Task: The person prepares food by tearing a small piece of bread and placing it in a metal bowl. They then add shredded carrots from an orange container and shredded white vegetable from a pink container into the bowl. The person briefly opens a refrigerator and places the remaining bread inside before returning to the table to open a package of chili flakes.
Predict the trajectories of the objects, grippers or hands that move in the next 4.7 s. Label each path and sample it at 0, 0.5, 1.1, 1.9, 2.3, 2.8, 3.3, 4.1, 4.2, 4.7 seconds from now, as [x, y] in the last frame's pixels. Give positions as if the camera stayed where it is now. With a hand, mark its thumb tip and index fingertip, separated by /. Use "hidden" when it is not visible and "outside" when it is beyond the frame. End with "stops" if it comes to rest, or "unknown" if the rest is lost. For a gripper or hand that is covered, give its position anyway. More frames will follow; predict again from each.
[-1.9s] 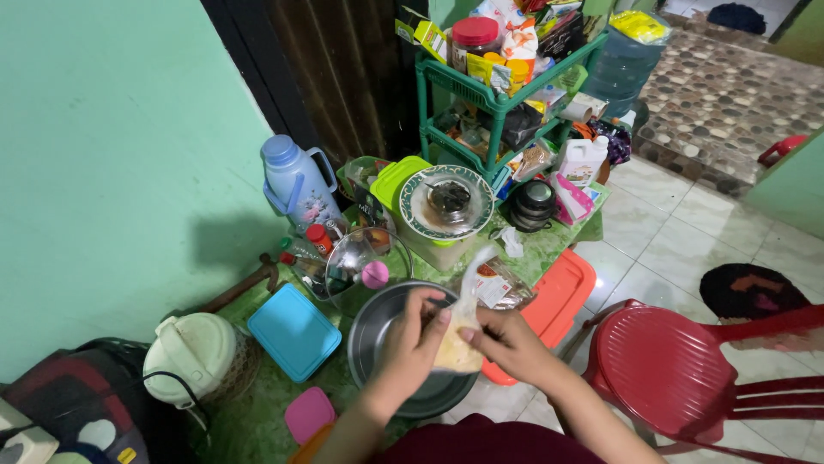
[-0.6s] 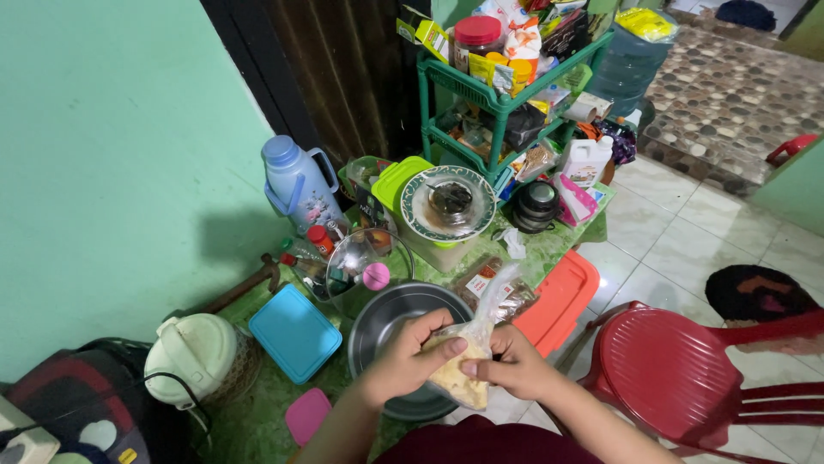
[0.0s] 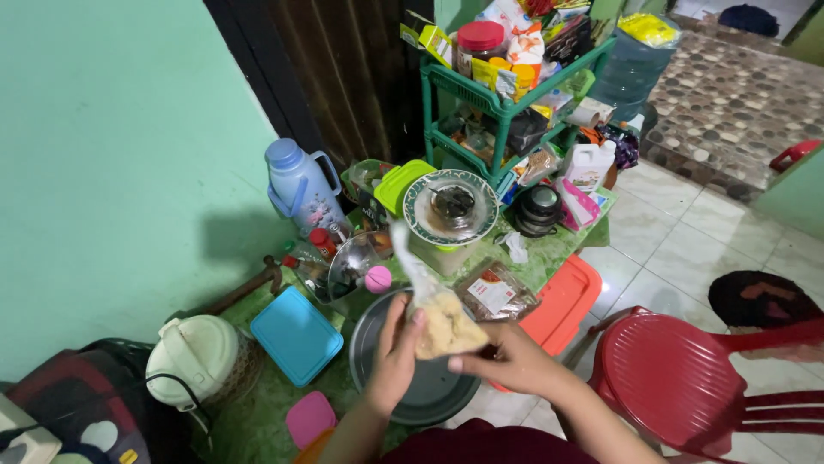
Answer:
clear plastic bag of bread: [444, 325] [443, 323] [459, 324] [454, 372] [456, 374] [449, 386] [427, 404] [416, 411] [414, 408] [419, 401]
left hand: [421, 315]/[427, 295] [444, 325]/[447, 310] [431, 317]/[447, 301] [441, 357]/[455, 352] [447, 351]/[462, 353] [437, 349]/[447, 354] [422, 357]/[430, 361] [416, 405]/[420, 405] [411, 402]/[418, 402] [410, 388]/[425, 396]
right hand: [456, 364]/[453, 348] [470, 336]/[475, 342] [484, 325]/[482, 297] [458, 364]/[461, 344] [465, 364]/[468, 360] [466, 381]/[467, 378] [438, 400]/[443, 398] [431, 412]/[432, 410] [428, 410]/[429, 405] [429, 405]/[434, 388]

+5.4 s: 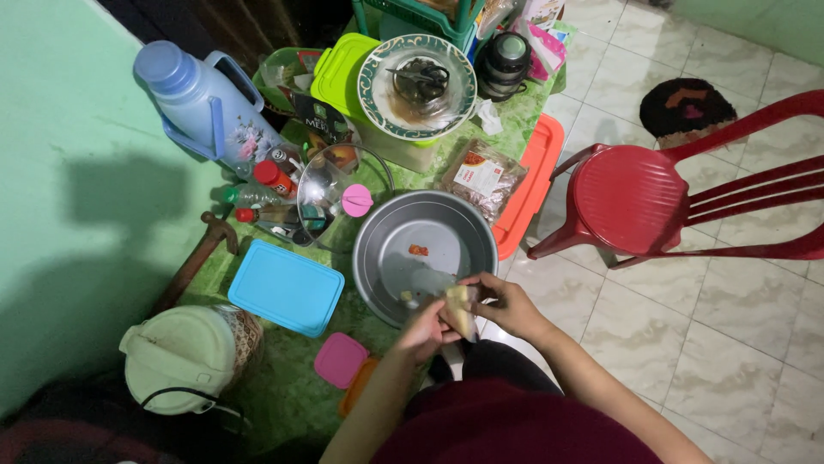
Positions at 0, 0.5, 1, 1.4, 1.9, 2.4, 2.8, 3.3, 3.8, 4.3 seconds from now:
clear plastic bag of bread: [458, 309] [459, 303] [462, 312] [464, 312] [461, 299] [471, 299] [471, 302] [467, 306] [456, 312] [457, 310]
triangular piece of bread: hidden hidden hidden hidden hidden hidden hidden [453, 294] [437, 279] [405, 239]
left hand: [441, 301]/[458, 299] [454, 296]/[445, 285] [450, 303]/[463, 298] [458, 306]/[467, 289] [465, 302]/[462, 284] [479, 308]/[467, 279] [468, 300]/[465, 288] [469, 301]/[473, 294] [444, 287]/[461, 287] [448, 286]/[468, 284]
right hand: [471, 308]/[463, 286] [478, 300]/[482, 287] [477, 307]/[471, 294] [472, 302]/[476, 301] [480, 295]/[483, 290] [485, 302]/[489, 297] [490, 301]/[491, 298] [491, 303]/[479, 294] [477, 306]/[460, 284] [468, 304]/[468, 294]

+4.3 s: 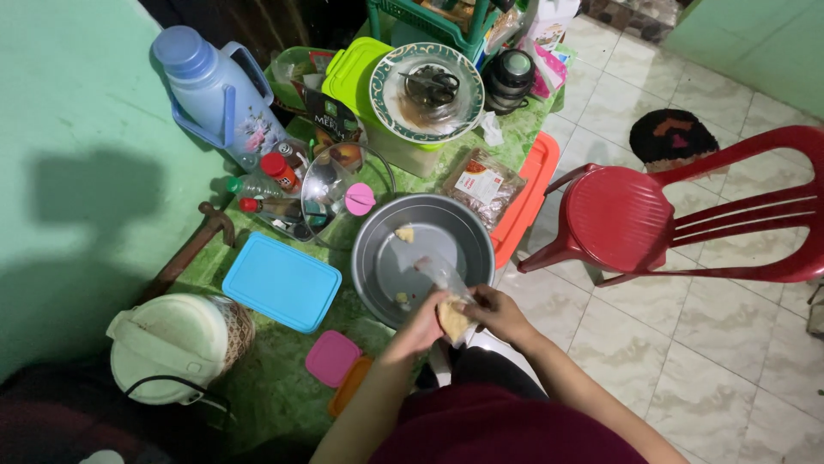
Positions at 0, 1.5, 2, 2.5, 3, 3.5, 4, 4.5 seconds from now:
clear plastic bag of bread: [452, 314] [451, 313] [449, 311] [454, 317] [438, 330] [437, 308] [447, 296] [421, 261]
left hand: [443, 290]/[463, 290] [441, 290]/[434, 295] [441, 288]/[432, 297] [440, 294]/[434, 295] [430, 299]/[434, 303] [432, 298]/[435, 289] [431, 305]/[453, 306] [432, 271]/[444, 274]
right hand: [464, 307]/[463, 299] [448, 307]/[453, 313] [446, 303]/[442, 308] [454, 309]/[448, 317] [443, 319]/[433, 306] [449, 285]/[440, 285] [433, 287]/[433, 282] [475, 291]/[463, 297]

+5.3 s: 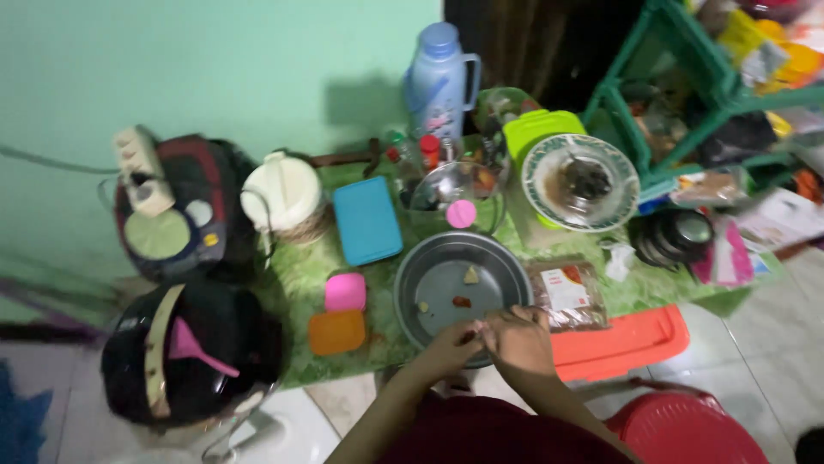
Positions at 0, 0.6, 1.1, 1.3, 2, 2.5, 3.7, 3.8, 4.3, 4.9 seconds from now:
clear plastic bag of bread: [482, 330] [455, 366] [394, 429] outside outside [377, 456] [381, 314] [382, 312] [377, 290] [375, 295]
orange plastic container: [337, 333] [337, 333] [337, 333] [337, 333] [337, 333] [337, 333] [351, 312] [350, 312] [345, 314] [353, 320]
orange plastic lid: [337, 331] [337, 331] [337, 331] [337, 331] [337, 331] [337, 331] [352, 312] [352, 312] [347, 314] [356, 317]
left hand: [486, 340]/[486, 334] [438, 361]/[433, 355] [381, 438]/[378, 431] outside outside outside/[341, 440] [351, 318]/[338, 299] [347, 322]/[332, 298] [334, 318]/[323, 300] [330, 316]/[329, 298]
right hand: [481, 327]/[486, 330] [449, 352]/[442, 343] [380, 420]/[388, 410] outside outside [390, 451]/[389, 441] [385, 321]/[388, 317] [387, 315]/[391, 310] [372, 314]/[383, 300] [380, 314]/[384, 321]

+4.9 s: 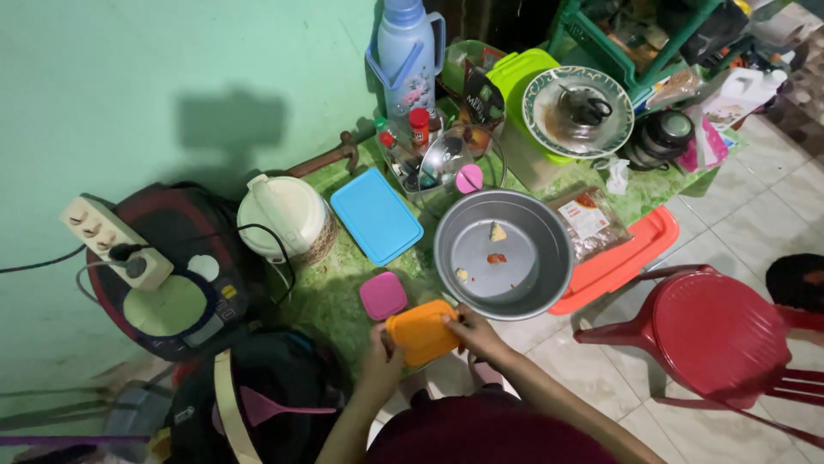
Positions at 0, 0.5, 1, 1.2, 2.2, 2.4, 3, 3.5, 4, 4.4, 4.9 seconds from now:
orange plastic container: [424, 335] [546, 322] [689, 354] [675, 335] [548, 290] [552, 267] [556, 253] [537, 238] [541, 234] [546, 240] [522, 265]
orange plastic lid: [424, 331] [552, 315] [725, 361] [781, 366] [641, 352] [610, 344] [572, 329] [600, 308] [608, 302] [571, 321] [592, 321]
shredded carrots with greens: hidden hidden hidden outside [590, 292] [579, 264] [567, 241] [511, 231] stops
left hand: [404, 342]/[392, 323] [559, 362]/[536, 295] [677, 385]/[654, 303] [687, 377]/[662, 296] [535, 316]/[520, 250] [480, 297]/[463, 259] [470, 316]/[464, 288] [469, 318]/[464, 288] [474, 313]/[469, 286] [481, 297]/[472, 277] [499, 262]/[491, 245]
right hand: [448, 318]/[451, 323] [578, 293]/[585, 291] [657, 295]/[673, 295] [717, 279]/[724, 280] [592, 298]/[574, 292] [579, 280]/[576, 284] [568, 268]/[578, 269] [537, 273]/[558, 243] [545, 274]/[562, 243] [553, 267]/[576, 245] [568, 259]/[553, 256]

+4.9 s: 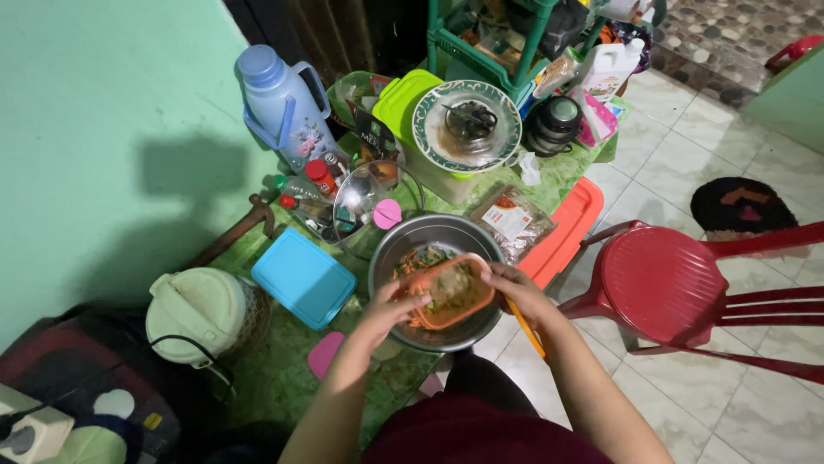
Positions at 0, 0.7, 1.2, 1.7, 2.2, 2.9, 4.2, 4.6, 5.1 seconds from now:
orange plastic container: [449, 291] [459, 298] [440, 270] [426, 265] [423, 260] [431, 253] [428, 253] [426, 255] [412, 257]
orange plastic lid: [525, 329] [460, 284] [413, 252] [394, 252] [386, 244] [395, 233] [391, 236] [387, 237] [373, 237]
left hand: [425, 297]/[417, 277] [430, 316]/[440, 297] [420, 303]/[410, 267] [403, 307]/[396, 267] [402, 306]/[391, 256] [409, 298]/[400, 249] [411, 289]/[396, 252] [410, 288]/[393, 252] [401, 288]/[376, 252]
right hand: [488, 273]/[477, 270] [472, 248]/[454, 263] [435, 271]/[441, 237] [405, 308]/[394, 298] [417, 304]/[401, 287] [414, 293]/[403, 278] [421, 276]/[414, 255] [430, 260]/[418, 229] [429, 267]/[415, 243]

